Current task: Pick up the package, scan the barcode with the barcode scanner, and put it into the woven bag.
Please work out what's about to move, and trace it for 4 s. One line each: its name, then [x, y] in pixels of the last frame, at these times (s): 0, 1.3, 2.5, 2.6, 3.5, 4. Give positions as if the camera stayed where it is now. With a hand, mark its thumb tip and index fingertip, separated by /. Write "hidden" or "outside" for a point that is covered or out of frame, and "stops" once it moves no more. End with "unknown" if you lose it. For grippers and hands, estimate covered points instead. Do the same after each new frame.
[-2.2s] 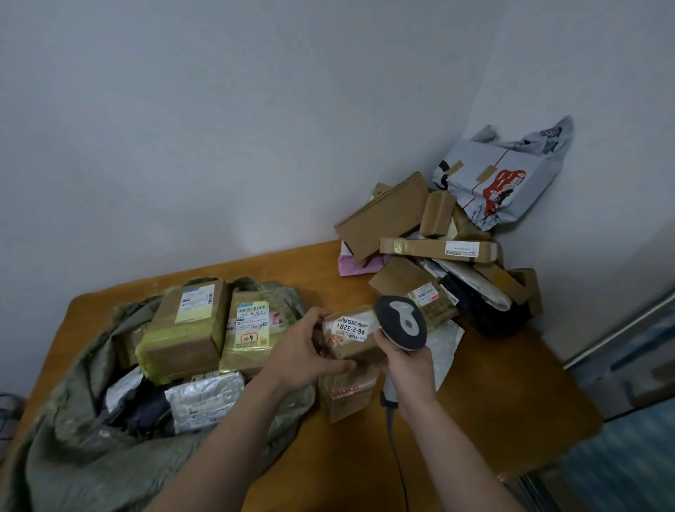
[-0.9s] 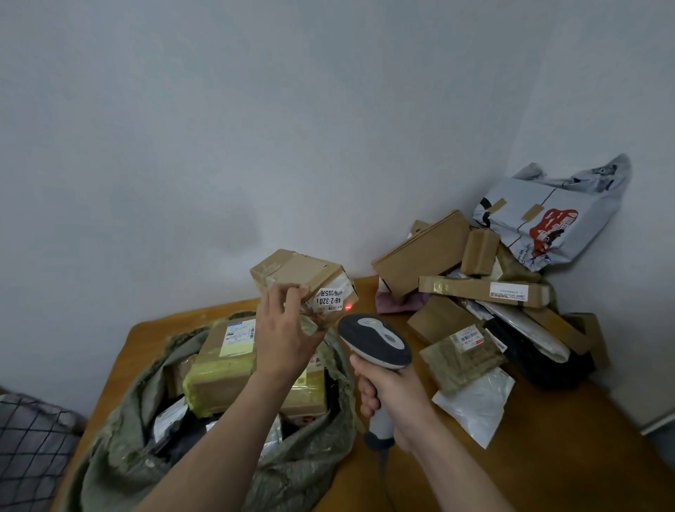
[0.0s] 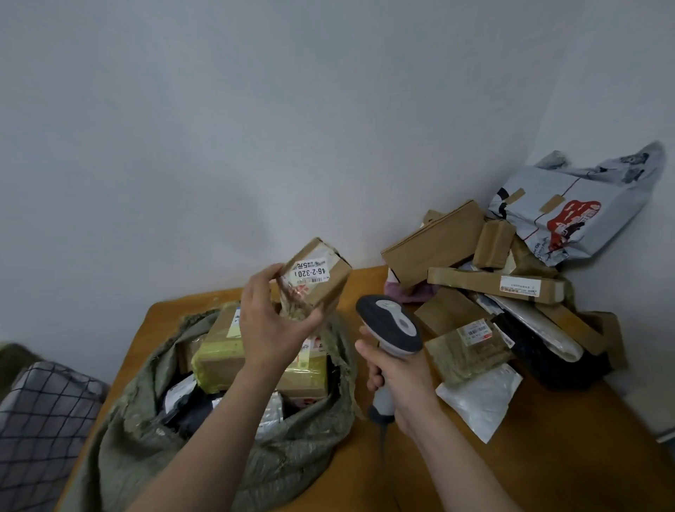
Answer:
barcode scanner: [389, 329] [265, 345] [225, 320] [219, 322] [205, 305] [246, 322]
cardboard box with red-printed tape: [313, 280] [202, 360] [190, 346] [183, 346] [184, 330] [195, 317]
green woven bag: [216, 433] [216, 433] [212, 431] [207, 432] [224, 431] [234, 431]
left hand: [321, 307]/[285, 269] [132, 348]/[151, 356] [127, 341]/[153, 307] [121, 336]/[151, 300] [172, 334]/[169, 297] [178, 334]/[174, 296]
right hand: [356, 348]/[359, 341] [213, 362]/[257, 352] [194, 353]/[214, 328] [193, 357]/[211, 329] [185, 332]/[192, 317] [228, 352]/[231, 337]

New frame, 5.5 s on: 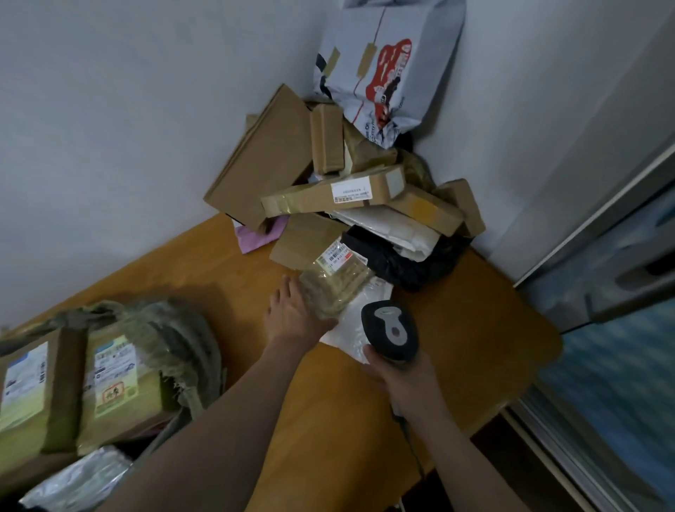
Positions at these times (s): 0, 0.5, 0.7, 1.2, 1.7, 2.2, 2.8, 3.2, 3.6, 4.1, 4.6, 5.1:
barcode scanner: [389, 334] [357, 322] [318, 317] [217, 334] [93, 426] [101, 410] [78, 430] [46, 464] [42, 468] [47, 468] [55, 461] [61, 434]
flat tape-wrapped brown package: [334, 280] [316, 290] [278, 294] [163, 361] [52, 464] [78, 479] [3, 368] outside [10, 364] [11, 361] [7, 360] outside
left hand: [338, 322]/[294, 277] [326, 345]/[277, 307] [298, 357]/[237, 321] [122, 383]/[123, 407] outside outside outside outside outside outside outside outside
right hand: [360, 352]/[367, 342] [333, 345]/[339, 328] [293, 349]/[299, 326] [181, 380]/[203, 331] [54, 510]/[87, 421] [93, 464]/[88, 426] [55, 471]/[77, 481] outside/[45, 511] outside outside outside/[49, 504] [13, 483]/[52, 442]

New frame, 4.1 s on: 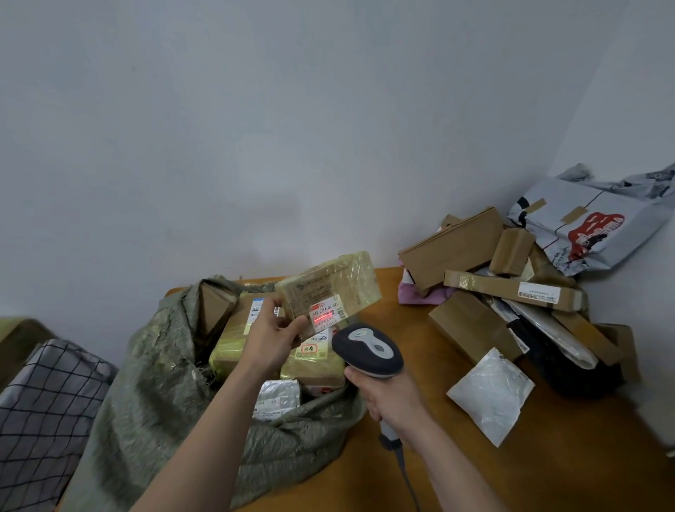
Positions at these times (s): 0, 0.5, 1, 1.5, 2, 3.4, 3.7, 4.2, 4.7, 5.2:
barcode scanner: [368, 354] [369, 354] [368, 343] [309, 345] [268, 350] [194, 374] [181, 388] [236, 378] [381, 383] [539, 412]
flat tape-wrapped brown package: [328, 295] [326, 293] [300, 329] [266, 346] [240, 345] [172, 384] [171, 396] [191, 393] stops
green woven bag: [213, 415] [213, 415] [213, 415] [213, 415] [213, 415] [261, 420] [259, 422] [244, 430] [210, 419] [210, 419]
left hand: [303, 317]/[293, 305] [301, 316]/[291, 303] [252, 341]/[261, 325] [207, 346]/[205, 354] [165, 369]/[145, 394] [136, 420]/[129, 380] [133, 421]/[131, 370] [191, 404]/[173, 374] [341, 404]/[319, 366] [475, 415]/[457, 383]
right hand: [344, 372]/[354, 380] [345, 372]/[352, 376] [343, 353]/[351, 346] [286, 362]/[295, 351] [244, 368]/[259, 356] [173, 392]/[185, 391] [157, 407]/[179, 400] [210, 397]/[227, 378] [357, 394]/[366, 384] [512, 414]/[521, 415]

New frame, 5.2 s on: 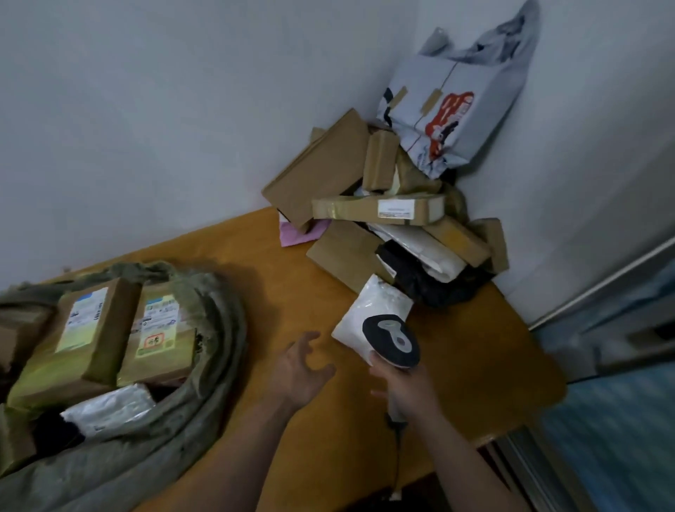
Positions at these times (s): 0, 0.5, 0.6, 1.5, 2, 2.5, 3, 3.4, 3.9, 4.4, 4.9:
barcode scanner: [391, 344] [433, 349] [432, 349] [301, 314] [153, 354] [156, 344] [141, 351] [128, 357] [136, 356] [148, 354] [109, 370]
small white mailer with red stamp: [368, 315] [376, 322] [376, 325] [246, 345] [125, 365] [118, 361] [128, 347] [123, 344] [115, 366] [101, 342] [68, 370]
left hand: [336, 362]/[320, 331] [381, 353]/[373, 334] [382, 353]/[374, 335] [237, 322]/[238, 328] [58, 337]/[79, 334] [92, 362]/[30, 318] [123, 349]/[70, 308] [121, 347]/[69, 308] [82, 334]/[47, 333] [91, 373]/[51, 347] [91, 370]/[48, 337]
right hand: [365, 355]/[375, 352] [410, 355]/[425, 344] [410, 353]/[424, 344] [255, 331]/[287, 302] [102, 391]/[151, 333] [121, 367]/[144, 334] [114, 381]/[134, 396] [102, 391]/[115, 400] [95, 391]/[124, 397] [105, 380]/[138, 340] [72, 406]/[86, 392]

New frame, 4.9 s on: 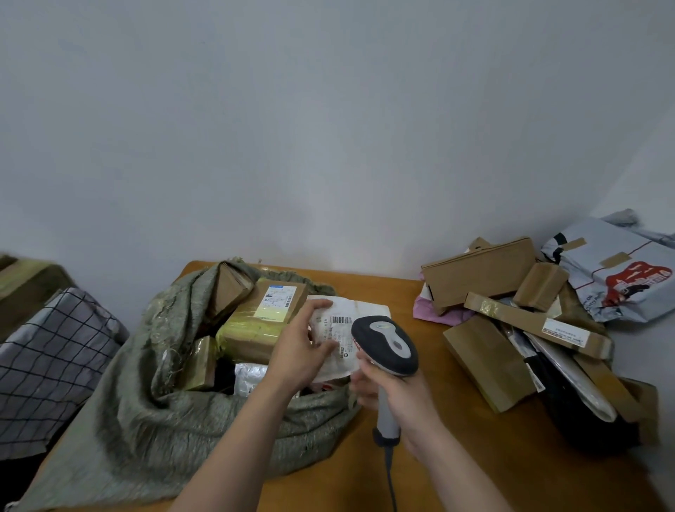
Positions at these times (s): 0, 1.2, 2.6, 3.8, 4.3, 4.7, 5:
barcode scanner: [385, 349] [318, 349] [289, 361] [524, 382] [642, 404] [635, 396] [595, 377]
small white mailer with red stamp: [344, 336] [251, 345] [242, 384] [307, 387] stops
long narrow cardboard box: [538, 325] [538, 325] [538, 325] [538, 325] [525, 325] [517, 324] [487, 309]
left hand: [335, 343]/[332, 307] [246, 368]/[238, 355] [253, 429]/[247, 415] [461, 359]/[454, 345] [591, 353]/[570, 311] [578, 331]/[562, 325] [541, 338]/[530, 319]
right hand: [356, 362]/[357, 357] [291, 357]/[300, 350] [267, 367]/[272, 378] [497, 374]/[504, 376] [615, 390]/[613, 390] [609, 384]/[608, 382] [573, 369]/[563, 366]

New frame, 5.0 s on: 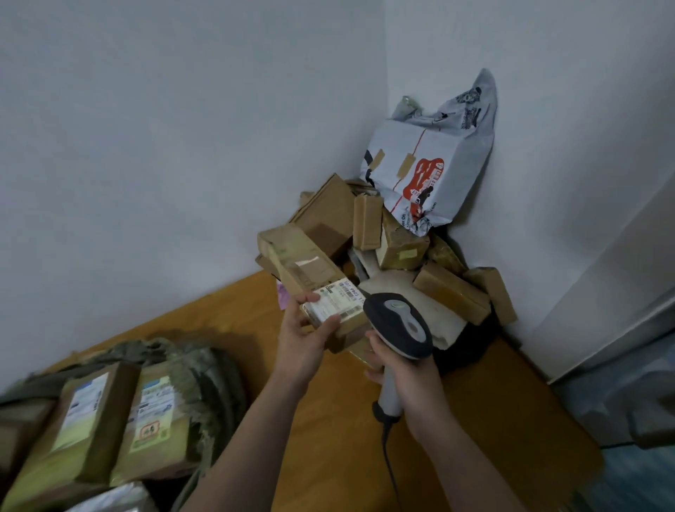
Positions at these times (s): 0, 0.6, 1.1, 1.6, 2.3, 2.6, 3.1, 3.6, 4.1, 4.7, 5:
barcode scanner: [399, 329] [260, 393] [212, 413] [213, 418] [176, 444] [169, 448] [168, 453] [176, 441] [106, 471] [104, 457] [101, 464]
long narrow cardboard box: [313, 283] [196, 331] [175, 360] [167, 406] [149, 408] [147, 408] [146, 405] [159, 426] [131, 431] [137, 427] [105, 385]
left hand: [335, 315]/[321, 298] [209, 418]/[148, 374] [157, 454]/[96, 398] [165, 476]/[167, 383] [168, 453]/[130, 377] [167, 451]/[124, 371] [168, 449]/[126, 372] [146, 429]/[89, 410] [16, 429]/[81, 415] [79, 487]/[95, 411] [71, 445]/[38, 372]
right hand: [366, 341]/[375, 326] [205, 424]/[246, 381] [178, 436]/[202, 396] [184, 450]/[196, 414] [157, 475]/[167, 498] [150, 478]/[162, 509] [149, 483]/[161, 509] [145, 470]/[155, 490] outside/[108, 448] [50, 511]/[94, 453] [82, 494]/outside

